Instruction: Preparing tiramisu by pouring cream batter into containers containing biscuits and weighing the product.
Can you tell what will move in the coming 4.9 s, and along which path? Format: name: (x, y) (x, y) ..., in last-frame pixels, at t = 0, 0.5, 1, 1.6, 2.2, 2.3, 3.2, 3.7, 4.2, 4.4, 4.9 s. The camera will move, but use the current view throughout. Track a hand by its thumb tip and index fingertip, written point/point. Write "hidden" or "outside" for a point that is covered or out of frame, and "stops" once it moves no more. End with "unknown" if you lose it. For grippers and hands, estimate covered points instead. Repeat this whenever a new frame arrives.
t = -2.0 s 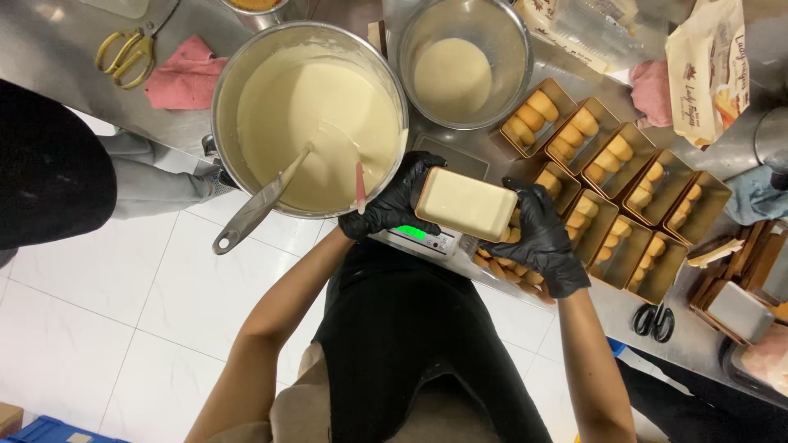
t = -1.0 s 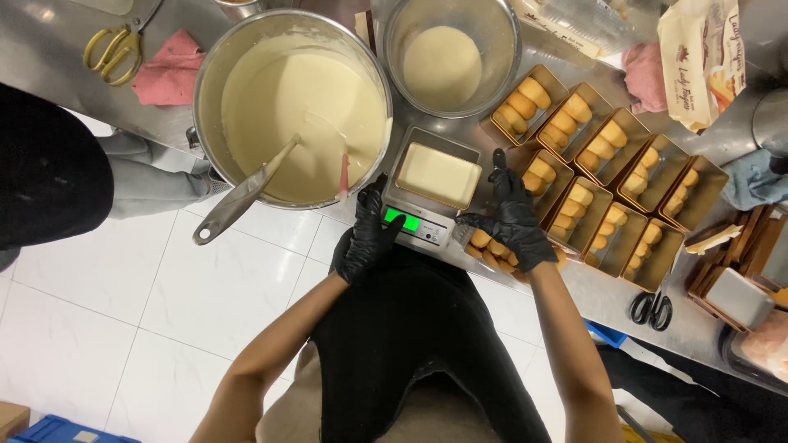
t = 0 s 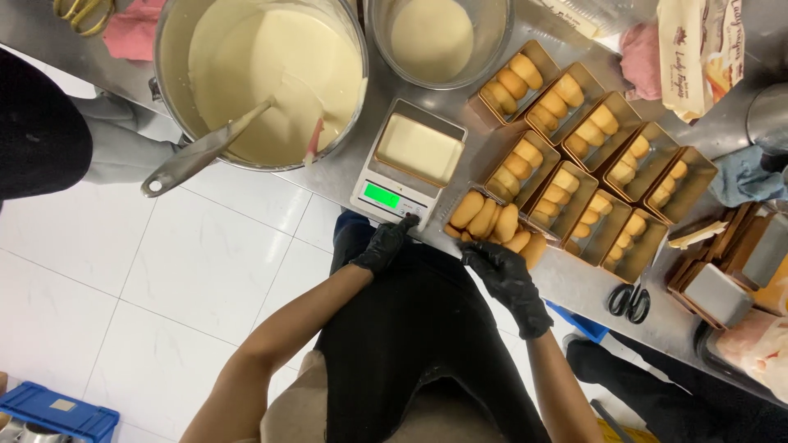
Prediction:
gold tin filled with cream: (420, 148) (420, 148) (420, 148) (420, 148) (420, 148) (420, 148) (420, 148) (420, 148) (420, 148) (433, 177) (451, 179)
pink-labelled tiramisu lid: hidden hidden hidden hidden (725, 274) (742, 278) (430, 169) (436, 167) (434, 167) (432, 168) (450, 169)
left hand: (407, 234)/(417, 218) (340, 243)/(336, 222) (335, 242)/(340, 250) (403, 258)/(402, 254) (393, 265)/(401, 241) (391, 266)/(400, 239) (411, 194)/(462, 144) (426, 177)/(478, 151) (424, 184)/(486, 155) (419, 188)/(486, 155) (436, 180)/(515, 151)
right hand: (469, 258)/(466, 246) (566, 102)/(571, 84) (532, 246)/(535, 255) (496, 335)/(486, 325) (707, 286)/(707, 290) (724, 303)/(730, 294) (439, 261)/(433, 242) (416, 257)/(419, 245) (420, 232)/(416, 232) (415, 242)/(420, 231) (410, 242)/(417, 225)

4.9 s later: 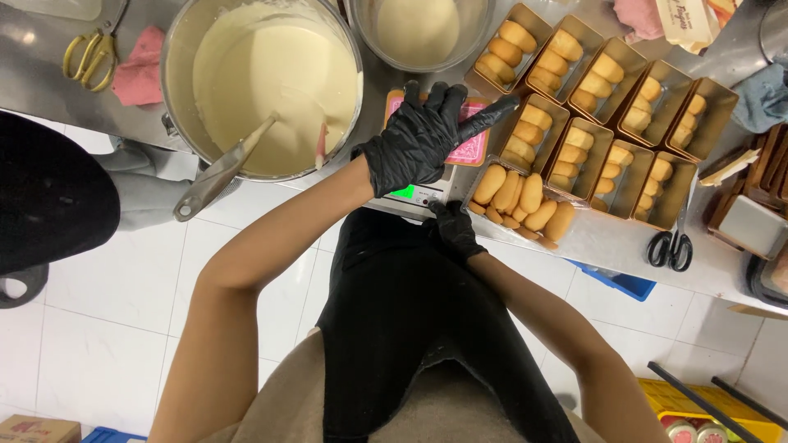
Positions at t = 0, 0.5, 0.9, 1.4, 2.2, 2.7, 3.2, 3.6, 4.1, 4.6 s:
gold tin filled with cream: (436, 135) (428, 141) (431, 139) (430, 140) (423, 141) (415, 138) stops
pink-labelled tiramisu lid: (437, 128) (427, 136) (429, 136) (429, 136) (423, 135) (415, 133) stops
left hand: (433, 148)/(503, 100) (423, 159)/(492, 111) (425, 155)/(494, 112) (425, 153)/(493, 111) (421, 154)/(483, 111) (433, 180)/(489, 106) (366, 213)/(370, 184) (330, 206)/(324, 180) (362, 192)/(337, 152) (383, 151)/(362, 130)
right hand: (427, 221)/(430, 203) (426, 218)/(430, 209) (421, 216)/(433, 203) (426, 213)/(442, 216) (452, 243)/(447, 224) (494, 266)/(492, 256) (511, 280)/(504, 279) (510, 276)/(503, 276) (517, 283)/(511, 280) (436, 178)/(456, 95)

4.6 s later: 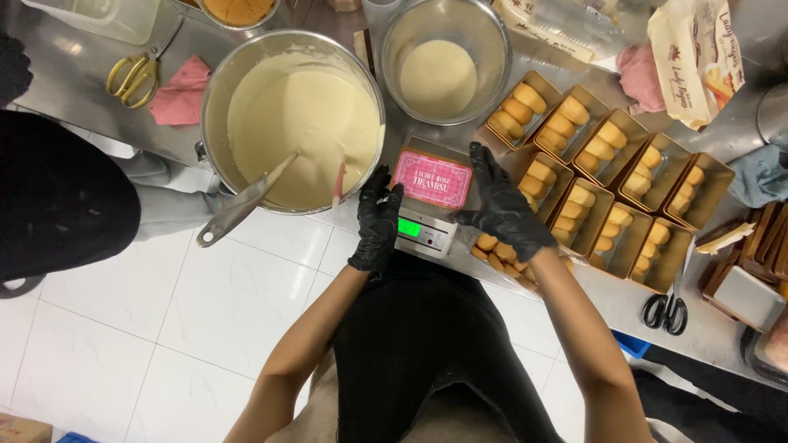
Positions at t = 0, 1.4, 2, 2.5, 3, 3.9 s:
left hand: (401, 188)/(385, 168) (357, 222)/(352, 203) (391, 192)/(378, 164) (399, 190)/(391, 163) (380, 185)/(384, 159) (403, 187)/(398, 165)
right hand: (452, 219)/(476, 147) (478, 223)/(505, 149) (460, 184)/(474, 151) (493, 187)/(500, 161) (471, 191)/(480, 168) (466, 199)/(486, 169)

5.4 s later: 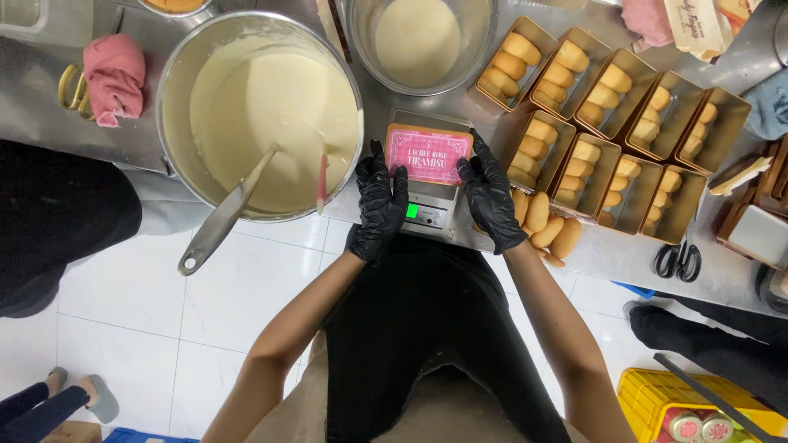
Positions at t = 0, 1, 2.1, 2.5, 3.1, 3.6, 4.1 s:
gold tin filled with cream: (428, 159) (431, 166) (422, 173) (566, 149) outside (781, 66) (781, 66)
pink-labelled tiramisu lid: (428, 155) (431, 163) (422, 173) (573, 151) outside outside outside
clear plastic tray of ladyfingers: (536, 223) (536, 223) (536, 223) (536, 223) (536, 223) (536, 223) (524, 247)
left hand: (403, 173)/(376, 145) (398, 134)/(404, 123) (383, 205)/(372, 180) (405, 219)/(395, 182) (424, 243)/(401, 214) (458, 238)/(440, 215) (464, 232)/(464, 224)
right hand: (459, 167)/(471, 134) (465, 137)/(459, 142) (427, 204)/(424, 127) (534, 190)/(620, 103) outside outside (566, 277)/(567, 264)

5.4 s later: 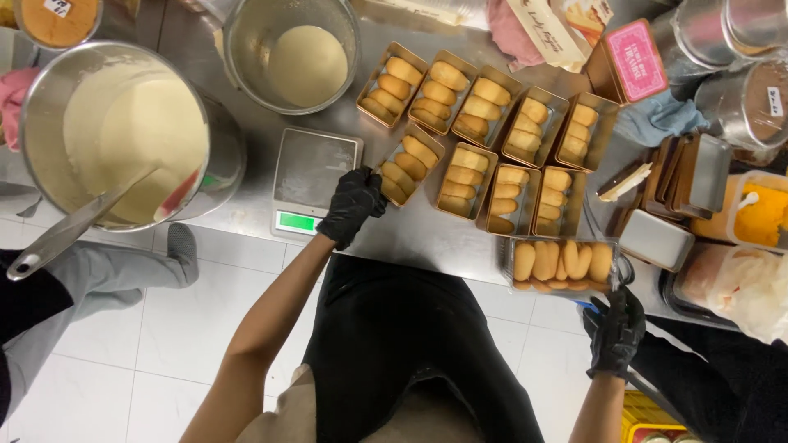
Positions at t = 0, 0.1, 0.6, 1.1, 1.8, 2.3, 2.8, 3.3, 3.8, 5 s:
gold tin with ladyfingers: (408, 165) (394, 166) (355, 170) (382, 177) (400, 169) stops
digital kitchen scale: (315, 185) (315, 185) (315, 185) (364, 194) (390, 179) (394, 188) stops
large steel pot of cream: (118, 137) (118, 137) (118, 137) (118, 137) (118, 137) (118, 137) (109, 147) (143, 144) (246, 149) (176, 150)
steel ladle: (86, 220) (86, 220) (86, 220) (86, 220) (86, 220) (86, 220) (86, 220) (86, 220) (86, 220) (115, 228)
pink-handled spatula: (180, 193) (180, 193) (180, 193) (180, 193) (180, 193) (180, 193) (180, 193) (180, 193) (236, 173) (255, 112)
left hand: (377, 174)/(383, 183) (357, 174)/(363, 178) (323, 174)/(302, 148) (346, 188)/(337, 174) (330, 224)/(331, 206) (211, 240)/(186, 234) (116, 249)/(105, 209) (98, 174)/(112, 169) (205, 195)/(212, 188) (127, 227)/(160, 251)
right hand: (616, 297)/(609, 295) (612, 303)/(630, 298) (412, 210)/(410, 191) (423, 160)/(408, 170) (419, 224)/(430, 195) (417, 223)/(426, 190) (419, 247)/(422, 218) (263, 245)/(240, 185) (257, 175)/(251, 160) (328, 124)/(319, 102)

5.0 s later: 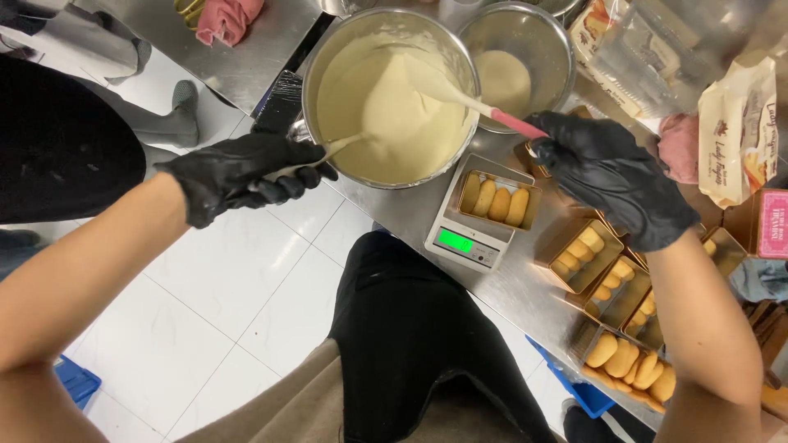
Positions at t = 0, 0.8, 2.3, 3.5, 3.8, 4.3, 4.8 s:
steel ladle: (330, 148) (320, 156) (303, 137) (306, 147) (310, 151) (314, 149) (317, 147)
pink-handled spatula: (483, 108) (495, 100) (537, 146) (529, 175) (531, 144) (467, 112) (476, 162)
left hand: (327, 150)/(331, 182) (265, 195)/(282, 221) (258, 162)/(290, 190) (274, 167)/(308, 193) (265, 179)/(301, 205) (262, 194)/(306, 205) (274, 180)/(310, 197)
right hand: (539, 150)/(535, 127) (556, 155)/(551, 127) (632, 213)/(621, 183) (646, 259)/(611, 221) (623, 207)/(618, 188) (518, 150)/(506, 129) (551, 208)/(527, 180)

